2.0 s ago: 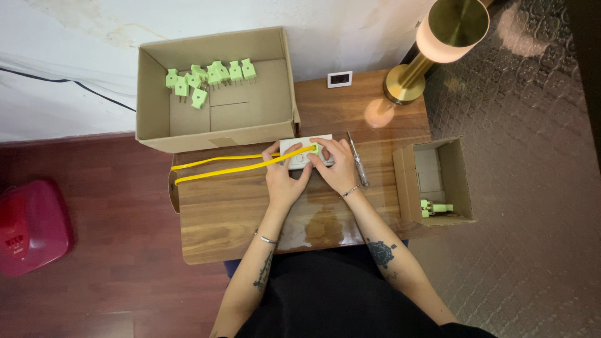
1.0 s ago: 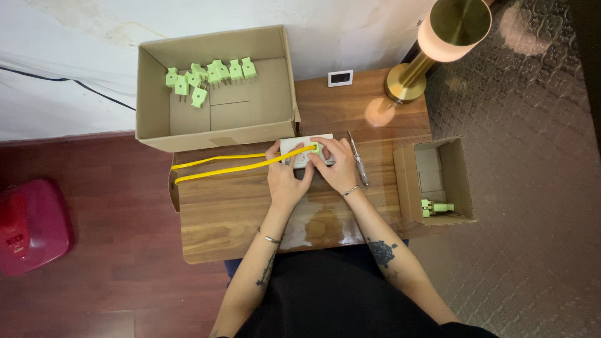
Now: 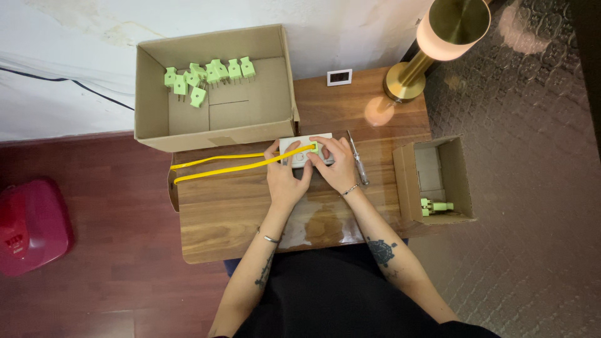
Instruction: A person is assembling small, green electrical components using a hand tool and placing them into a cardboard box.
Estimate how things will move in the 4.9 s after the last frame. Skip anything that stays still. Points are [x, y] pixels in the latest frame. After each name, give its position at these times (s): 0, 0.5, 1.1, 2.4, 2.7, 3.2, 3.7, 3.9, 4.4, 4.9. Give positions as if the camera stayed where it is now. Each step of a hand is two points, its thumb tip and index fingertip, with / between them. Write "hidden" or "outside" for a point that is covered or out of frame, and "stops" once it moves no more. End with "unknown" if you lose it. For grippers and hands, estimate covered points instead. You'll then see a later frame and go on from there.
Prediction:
left hand: [306, 161]/[296, 141] [296, 153]/[287, 139] [296, 153]/[286, 139] [301, 153]/[287, 138] [298, 153]/[287, 140] [309, 160]/[296, 138] stops

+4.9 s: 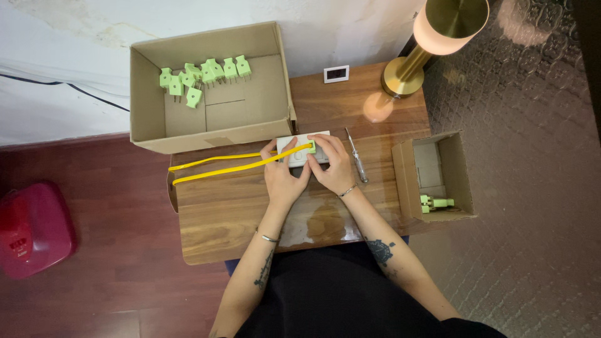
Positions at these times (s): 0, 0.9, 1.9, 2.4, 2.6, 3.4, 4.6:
green plug with yellow cable: [311, 146] [312, 146] [312, 146] [312, 149] [312, 152] [323, 171] [329, 179]
left hand: [307, 161]/[294, 137] [308, 161]/[293, 137] [312, 160]/[294, 137] [311, 162]/[294, 137] [309, 162]/[293, 137] [313, 183]/[308, 177] [330, 185]/[326, 172]
right hand: [308, 154]/[308, 137] [306, 151]/[307, 138] [306, 151]/[307, 140] [306, 154]/[307, 141] [306, 155]/[306, 143] [315, 176]/[316, 162] [335, 182]/[332, 167]

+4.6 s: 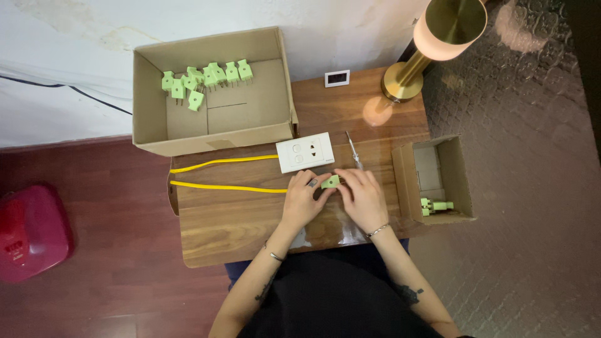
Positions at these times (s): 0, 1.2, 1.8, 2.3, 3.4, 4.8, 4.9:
clear-handled screwdriver: [357, 158] [355, 175] [347, 175] [346, 173] [337, 174] stops
right hand: [336, 185]/[333, 170] [347, 176]/[350, 170] [339, 176]/[339, 170] [334, 172]/[339, 167] [327, 174]/[329, 169] [327, 176]/[336, 172] [326, 177]/[331, 171]

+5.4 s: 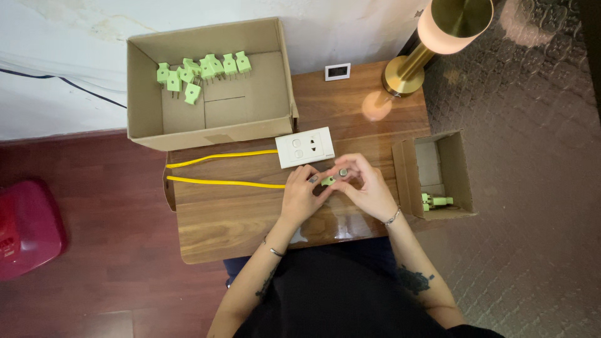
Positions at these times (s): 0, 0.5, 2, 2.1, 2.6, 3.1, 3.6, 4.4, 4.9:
right hand: [327, 184]/[331, 159] [330, 178]/[317, 173] [339, 173]/[323, 162] [330, 182]/[325, 157] [335, 176]/[321, 170] [326, 183]/[330, 173] [333, 174]/[324, 160] [332, 175]/[323, 168] [325, 183]/[328, 171]

